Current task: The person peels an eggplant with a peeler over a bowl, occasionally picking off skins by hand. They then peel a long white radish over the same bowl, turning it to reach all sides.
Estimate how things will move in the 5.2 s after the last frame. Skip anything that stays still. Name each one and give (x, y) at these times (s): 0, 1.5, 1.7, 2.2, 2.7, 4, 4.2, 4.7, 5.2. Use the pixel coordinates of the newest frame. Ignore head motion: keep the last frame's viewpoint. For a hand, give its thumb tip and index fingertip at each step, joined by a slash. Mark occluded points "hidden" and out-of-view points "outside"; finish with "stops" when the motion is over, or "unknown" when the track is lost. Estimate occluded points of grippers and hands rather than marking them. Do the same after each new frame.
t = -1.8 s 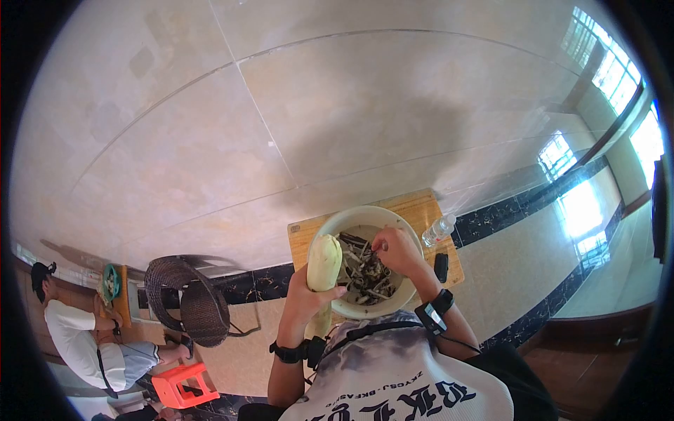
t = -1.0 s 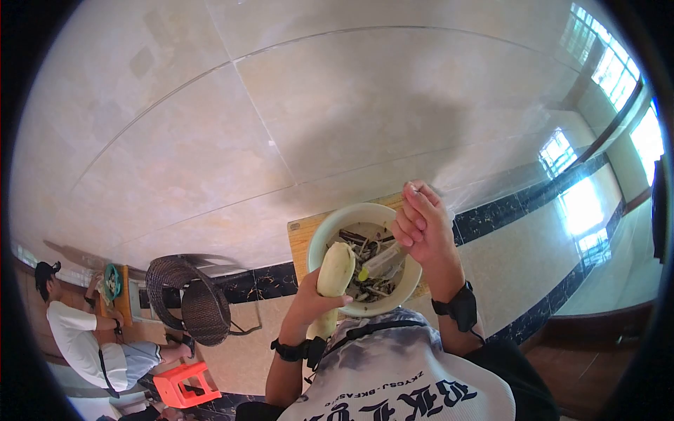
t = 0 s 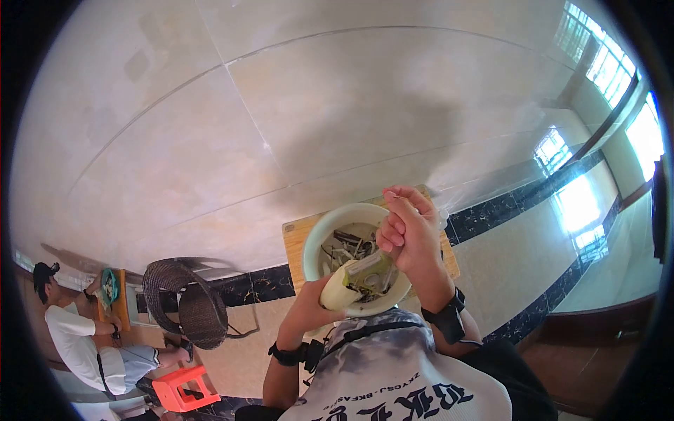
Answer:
long pale peeled eggplant: (338, 295) (325, 292) (331, 292) (335, 293) (338, 291) (336, 298) (342, 302) (317, 279) (320, 275)
metal vegetable peeler: (376, 262) (384, 241) (382, 243) (379, 253) (376, 255) (380, 261) (395, 237) (370, 258) (368, 261)
left hand: (346, 315)/(347, 280) (339, 313)/(339, 282) (343, 312)/(342, 280) (348, 315)/(347, 283) (353, 310)/(348, 284) (342, 328)/(347, 299) (349, 330)/(356, 299) (343, 283)/(330, 265) (343, 280)/(333, 264)
right hand: (391, 194)/(390, 192) (417, 182)/(416, 180) (419, 184)/(418, 183) (417, 195)/(413, 186) (407, 219)/(404, 204) (407, 194)/(404, 189) (426, 177)/(425, 172) (403, 202)/(402, 196) (399, 206)/(398, 201)

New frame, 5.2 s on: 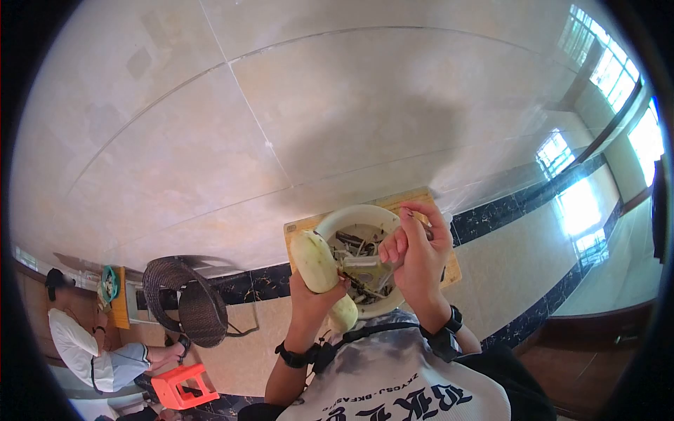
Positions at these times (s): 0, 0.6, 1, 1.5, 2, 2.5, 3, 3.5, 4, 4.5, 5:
long pale peeled eggplant: (323, 279) (323, 280) (331, 277) (347, 293) (344, 295) (340, 299) (339, 294) (338, 294) (326, 301) (341, 270) (340, 257)
metal vegetable peeler: (373, 266) (375, 267) (389, 260) (392, 265) (403, 264) (405, 243) (387, 260) (377, 279) (384, 253) (369, 289) (404, 249)
left hand: (346, 284)/(336, 268) (346, 288)/(336, 271) (350, 283)/(342, 270) (359, 318)/(363, 289) (352, 320)/(357, 289) (346, 325)/(352, 295) (344, 322)/(349, 295) (347, 321)/(351, 292) (343, 327)/(346, 298) (352, 303)/(350, 260) (354, 281)/(347, 256)
right hand: (406, 212)/(404, 206) (407, 209)/(406, 205) (423, 207)/(422, 199) (414, 195)/(411, 187) (430, 196)/(429, 190) (436, 175)/(435, 171) (413, 192)/(412, 186) (410, 211)/(409, 204) (386, 210)/(381, 198) (345, 256)/(342, 233) (414, 181)/(408, 186)

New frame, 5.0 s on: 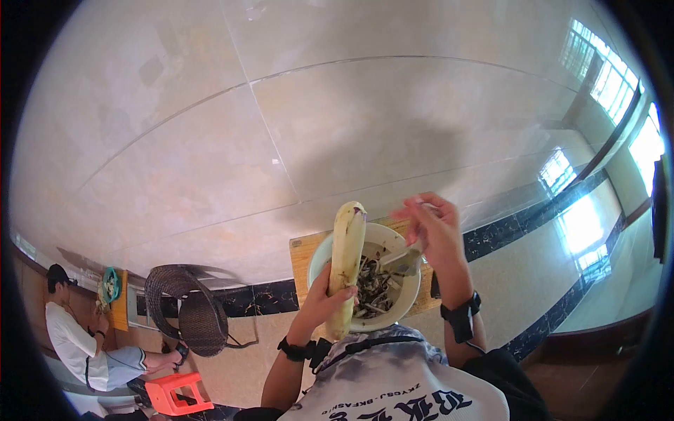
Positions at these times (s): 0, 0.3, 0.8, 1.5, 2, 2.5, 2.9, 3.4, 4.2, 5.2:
long pale peeled eggplant: (344, 267) (361, 275) (359, 284) (359, 295) (357, 302) (361, 297) (358, 300) (347, 300) (346, 304) (340, 309)
metal vegetable peeler: (403, 259) (401, 250) (427, 232) (393, 261) (381, 273) (415, 250) (394, 267) (393, 272) (408, 246) (401, 237)
left hand: (357, 290)/(351, 267) (369, 302)/(360, 271) (358, 324)/(352, 286) (367, 296)/(365, 279) (375, 301)/(370, 279) (373, 307)/(361, 282) (372, 311)/(365, 280) (358, 305)/(357, 272) (347, 315)/(358, 291) (331, 321)/(356, 297)
right hand: (413, 197)/(408, 202) (441, 184)/(434, 197) (467, 176)/(467, 182) (419, 198)/(420, 206) (406, 223)/(408, 230) (457, 194)/(457, 201) (432, 205)/(435, 212) (434, 210)/(437, 216) (463, 190)/(464, 198) (452, 182)/(453, 190)

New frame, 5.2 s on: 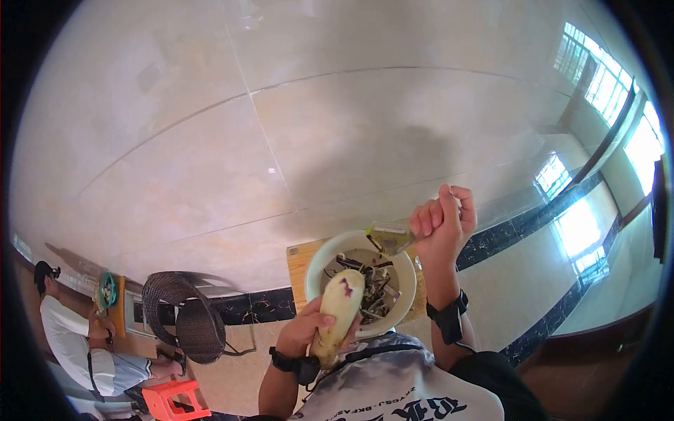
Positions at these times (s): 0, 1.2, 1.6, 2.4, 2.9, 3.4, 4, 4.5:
long pale peeled eggplant: (338, 312) (348, 305) (347, 307) (342, 304) (347, 303) (315, 274) stops
metal vegetable peeler: (396, 240) (395, 261) (380, 278) (382, 276) (399, 248) hidden hidden hidden
left hand: (329, 322)/(353, 300) (356, 317)/(350, 283) (358, 312)/(354, 278) (358, 313)/(353, 279) (359, 318)/(351, 282) (315, 256)/(305, 240) (304, 254)/(296, 239) (306, 258)/(296, 241)
right hand: (444, 187)/(446, 194) (438, 205)/(441, 212) (421, 223)/(422, 228) (423, 219)/(428, 224) (441, 198)/(441, 206) (340, 284)/(353, 273) (330, 283)/(335, 279) (328, 276)/(332, 272)

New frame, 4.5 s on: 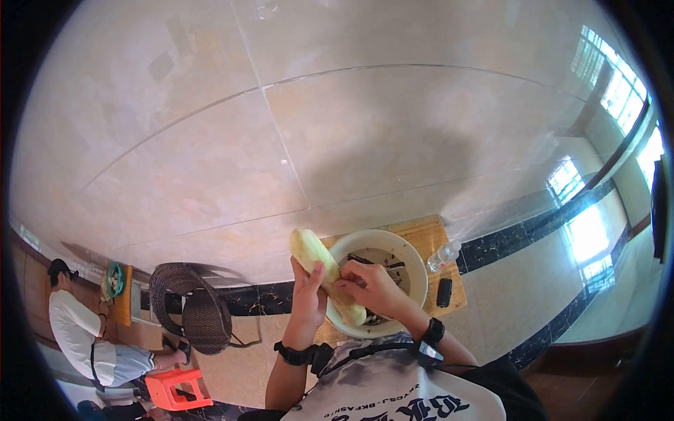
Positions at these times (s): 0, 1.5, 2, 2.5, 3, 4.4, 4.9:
long pale peeled eggplant: (327, 276) (321, 285) (327, 257) (330, 271) (344, 276) (335, 274) (320, 280)
left hand: (318, 263)/(308, 244) (278, 271)/(299, 255) (346, 286)/(335, 265) (332, 282)/(336, 270) (339, 286)/(348, 272) (337, 289)/(336, 275) (323, 295)/(321, 281)
right hand: (339, 281)/(344, 278) (354, 307)/(348, 291) (348, 300)/(356, 277) (364, 278)/(362, 271) (359, 275)/(364, 274) (381, 271)/(379, 269) (379, 270)/(378, 270)

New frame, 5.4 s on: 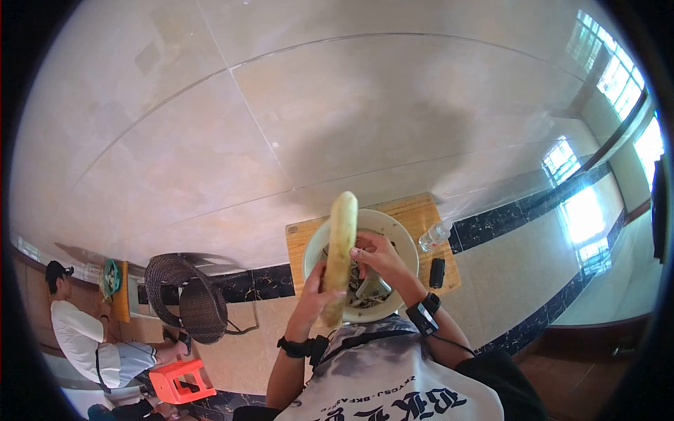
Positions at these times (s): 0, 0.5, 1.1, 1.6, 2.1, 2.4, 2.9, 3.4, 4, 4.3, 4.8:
long pale peeled eggplant: (339, 259) (379, 251) (399, 250) (395, 251) (393, 256) (402, 259) (416, 255) (410, 255) (421, 258) (414, 258) (382, 249)
metal vegetable peeler: (372, 286) (392, 285) (409, 284) (407, 285) (404, 290) (411, 292) (424, 289) (417, 289) (426, 293) (421, 292) (393, 287)
left hand: (343, 291)/(336, 263) (336, 274)/(339, 262) (340, 285)/(337, 279) (334, 282)/(334, 271) (335, 266)/(331, 261) (336, 258)/(338, 262) (337, 259)/(335, 262) (334, 258)/(332, 258) (341, 260)/(338, 256) (340, 255)/(335, 251) (372, 292)/(370, 266)
right hand: (350, 249)/(347, 246) (377, 245)/(378, 236) (397, 248)/(397, 242) (393, 250)/(394, 240) (389, 257)/(392, 246) (396, 263)/(400, 253) (411, 259)/(413, 252) (403, 262)/(407, 249) (413, 263)/(417, 255) (406, 263)/(409, 255) (380, 245)/(380, 241)

